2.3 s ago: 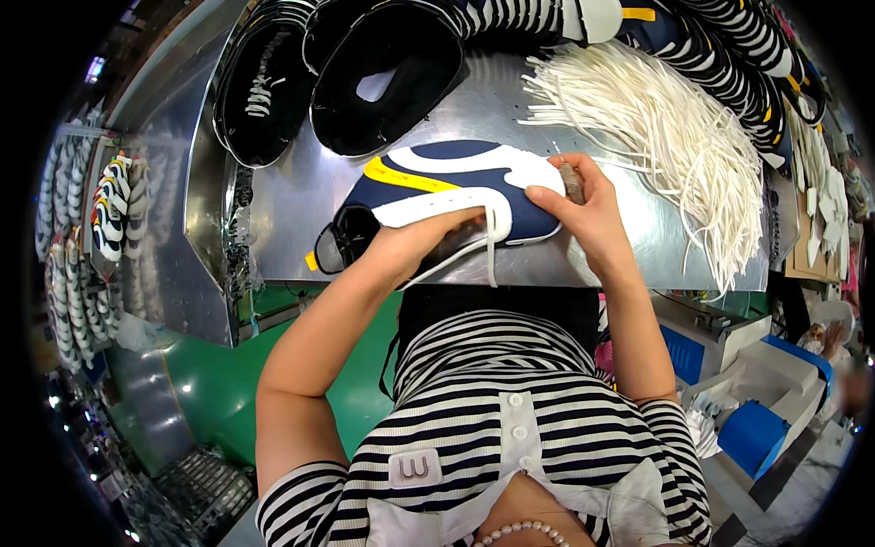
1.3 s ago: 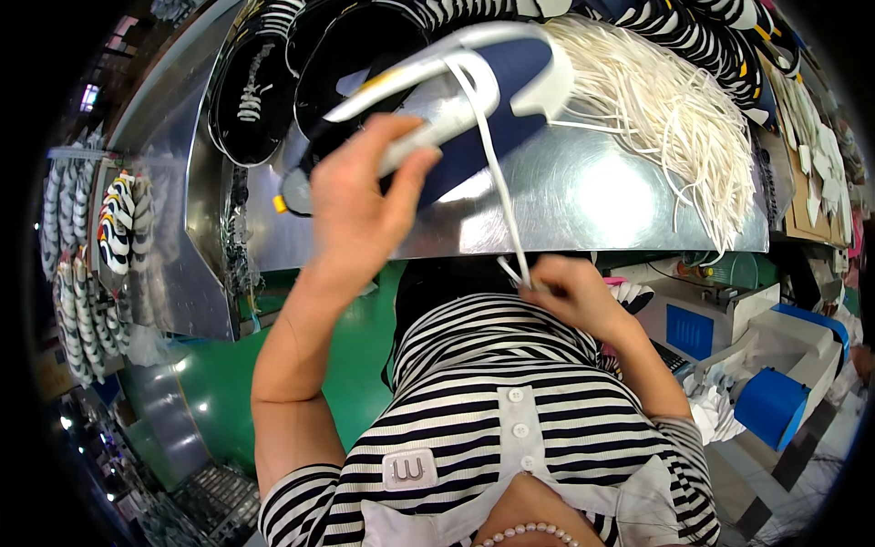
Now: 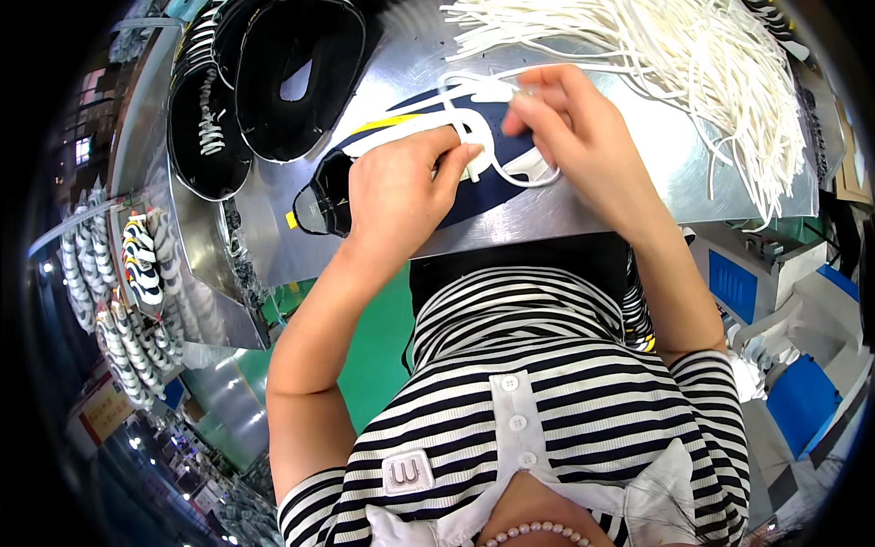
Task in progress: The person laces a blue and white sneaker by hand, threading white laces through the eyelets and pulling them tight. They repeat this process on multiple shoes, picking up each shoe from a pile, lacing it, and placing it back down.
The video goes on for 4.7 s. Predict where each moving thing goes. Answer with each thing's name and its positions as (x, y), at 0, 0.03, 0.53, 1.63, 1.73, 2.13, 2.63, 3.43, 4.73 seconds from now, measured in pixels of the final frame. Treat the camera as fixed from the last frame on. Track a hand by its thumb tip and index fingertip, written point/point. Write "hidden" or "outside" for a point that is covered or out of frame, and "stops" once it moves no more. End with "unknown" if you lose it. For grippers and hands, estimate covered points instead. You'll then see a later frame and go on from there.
navy and white sneaker upper: (435, 153) (432, 154) (432, 152) (427, 169) (427, 169) (430, 181) (426, 169) (377, 150) (426, 152)
white shoelace: (479, 126) (479, 129) (468, 117) (439, 118) (438, 117) (448, 169) (505, 189) (486, 238) (420, 171)
lacing hook tool: hidden hidden (512, 174) (490, 177) (490, 173) (477, 159) (606, 140) hidden (584, 140)
left hand: (479, 150)/(453, 159) (479, 147)/(453, 158) (473, 138)/(446, 154) (451, 158)/(437, 165) (449, 160)/(437, 166) (459, 191)/(462, 166) (447, 240)/(467, 222) (411, 198)/(431, 167) (315, 157)/(311, 153)
right hand: (512, 123)/(519, 111) (519, 146)/(524, 138) (507, 173)/(515, 171) (491, 183)/(503, 152) (490, 180)/(502, 149) (472, 174)/(484, 148) (598, 123)/(593, 118) (642, 270)/(652, 247) (533, 154)/(566, 132)

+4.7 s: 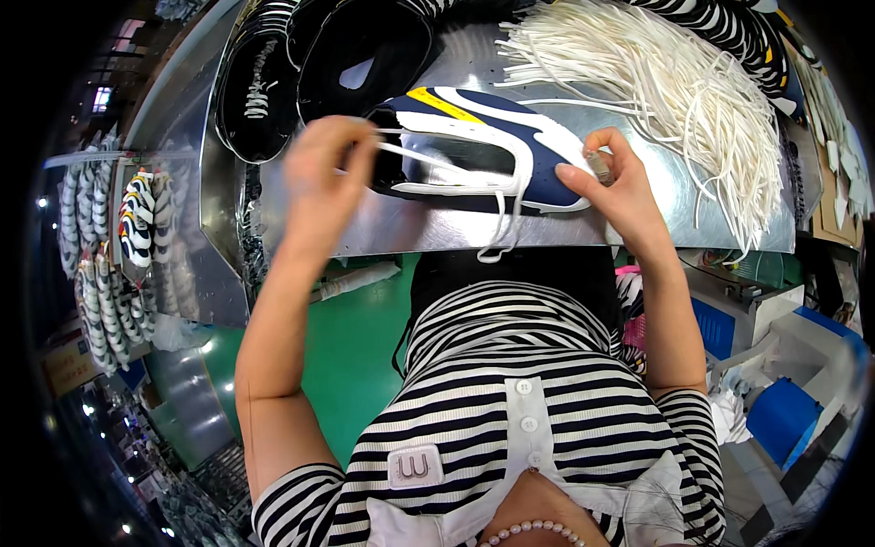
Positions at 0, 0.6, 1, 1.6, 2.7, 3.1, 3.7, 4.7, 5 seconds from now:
navy and white sneaker upper: (469, 153) (487, 163) (487, 163) (482, 176) (479, 176) (485, 176) (478, 176) stops
white shoelace: (458, 171) (519, 184) (534, 176) (531, 195) (525, 196) (527, 168) (514, 185) stops
lacing hook tool: (597, 164) (653, 165) (581, 157) (545, 170) (527, 135) (536, 120) hidden (519, 215) (517, 214)
left hand: (370, 137)/(367, 133) (476, 183)/(472, 166) (486, 170)/(472, 131) (509, 159)/(494, 156) (509, 178)/(501, 160) (446, 186)/(461, 154) (488, 208)/(480, 193) (492, 205)/(473, 189) (494, 211)/(480, 196)
right hand: (557, 169)/(582, 158) (621, 156)/(627, 153) (545, 153)/(540, 150) (523, 176)/(535, 151) (526, 145)/(528, 127) (531, 128)/(540, 116) (551, 172)/(551, 149) (524, 219)/(534, 210) (520, 217)/(531, 204)

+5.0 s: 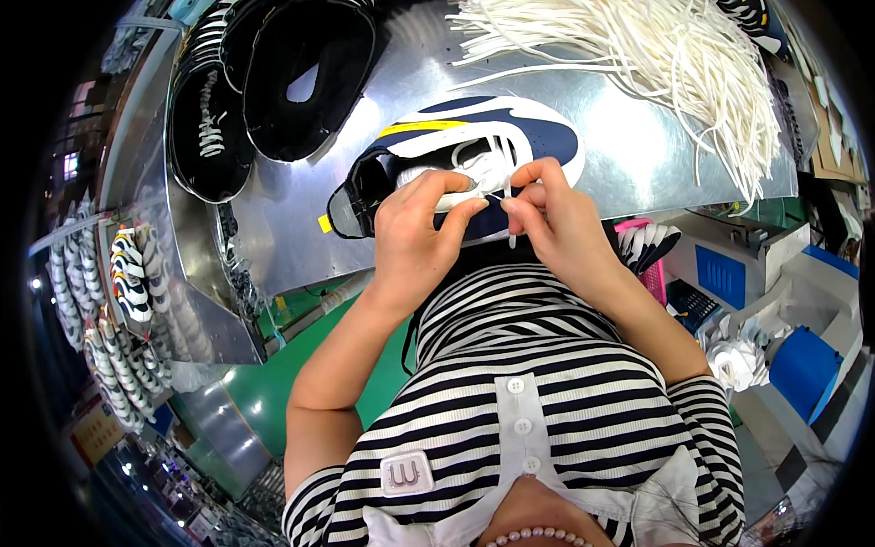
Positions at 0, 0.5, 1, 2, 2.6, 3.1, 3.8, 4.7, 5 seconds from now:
navy and white sneaker upper: (455, 168) (444, 181) (453, 188) (453, 217) (447, 216) (448, 209) (456, 181) (465, 166) (465, 166)
white shoelace: (492, 167) (473, 170) (500, 194) (498, 217) (495, 228) (488, 229) (490, 182) (509, 157) (501, 156)
lacing hook tool: (506, 201) (541, 194) (584, 186) (533, 171) (522, 202) (534, 172) (548, 136) (561, 170) (547, 161)
left hand: (480, 203)/(462, 190) (468, 223)/(466, 199) (471, 238)/(473, 227) (487, 252)/(439, 179) (475, 205)/(437, 172) (478, 218)/(454, 176) (431, 195)/(420, 153) (486, 195)/(485, 166) (508, 198)/(488, 173)
right hand: (509, 204)/(519, 187) (494, 196)/(503, 182) (552, 195)/(557, 174) (495, 177)/(497, 159) (504, 216)/(500, 168) (492, 200)/(497, 182) (534, 137)/(542, 126) (533, 179)/(533, 175) (524, 161)/(530, 151)

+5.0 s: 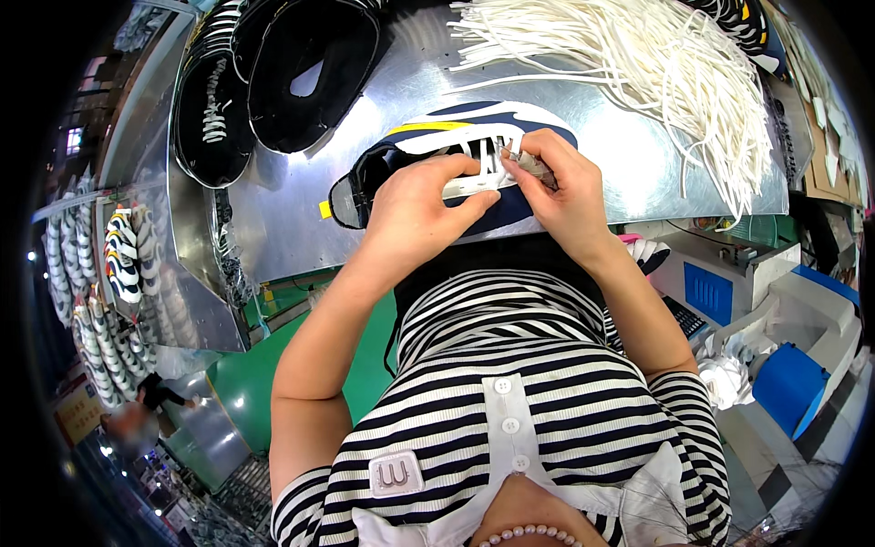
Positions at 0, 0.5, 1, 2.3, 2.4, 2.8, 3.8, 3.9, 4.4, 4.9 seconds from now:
navy and white sneaker upper: (451, 167) (457, 165) (452, 176) (455, 196) (449, 198) (444, 194) (437, 194) (436, 195) (446, 186) (458, 181)
white shoelace: (487, 159) (490, 155) (478, 163) (514, 186) (495, 199) (486, 198) (467, 209) (476, 203) (479, 187) (460, 199)
lacing hook tool: (530, 165) (528, 205) (506, 189) (659, 75) (559, 155) (514, 157) hidden hidden (555, 155) (490, 321)
left hand: (491, 199)/(474, 175) (489, 189)/(467, 179) (491, 211)/(483, 202) (487, 235)/(473, 197) (483, 221)/(457, 164) (476, 182)/(438, 153) (454, 195)/(443, 159) (453, 193)/(435, 156) (458, 196)/(444, 155) (435, 145)/(433, 132)
right hand: (508, 164)/(515, 155) (529, 212)/(534, 204) (493, 185)/(509, 184) (646, 78)/(642, 49) (519, 165)/(522, 143) (481, 165)/(488, 148) (462, 183)/(473, 169) (478, 180)/(485, 164) (518, 160)/(521, 139) (464, 310)/(456, 310)

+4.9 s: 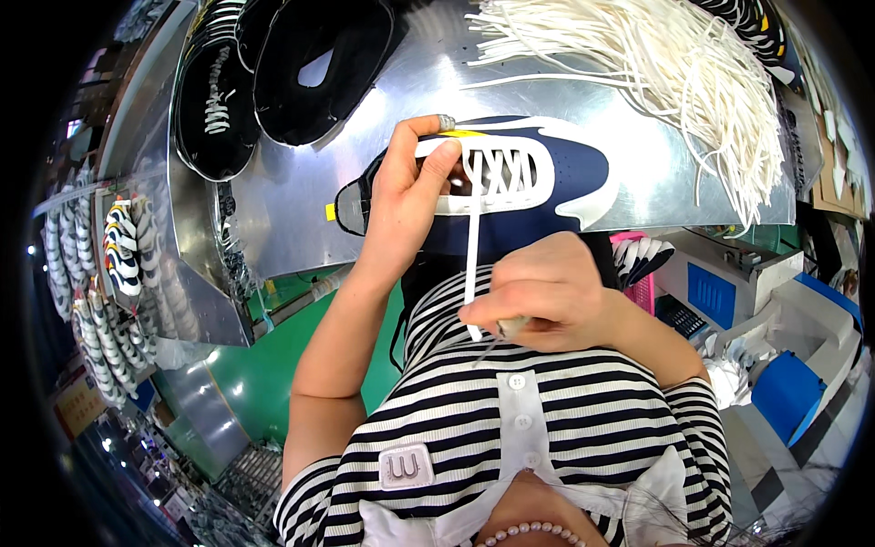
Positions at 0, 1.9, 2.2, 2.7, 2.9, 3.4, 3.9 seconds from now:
navy and white sneaker upper: (476, 183) (456, 198) (460, 202) (468, 211) (469, 214) (466, 216) (460, 218)
white shoelace: (481, 205) (499, 193) (497, 206) (497, 212) (486, 212) stops
lacing hook tool: (509, 330) (568, 192) (544, 157) (537, 185) (534, 206) (511, 236) (525, 229)
left hand: (454, 146)/(451, 131) (478, 240)/(473, 216) (465, 261)/(451, 250) (461, 241)/(477, 233) (441, 241)/(448, 237) (463, 206)/(428, 203) (461, 216)/(425, 196)
right hand: (482, 318)/(476, 319) (532, 197)/(538, 177) (514, 160)/(520, 140) (511, 195)/(511, 175) (508, 216)/(509, 202) (515, 239)/(505, 232) (523, 232)/(517, 222)

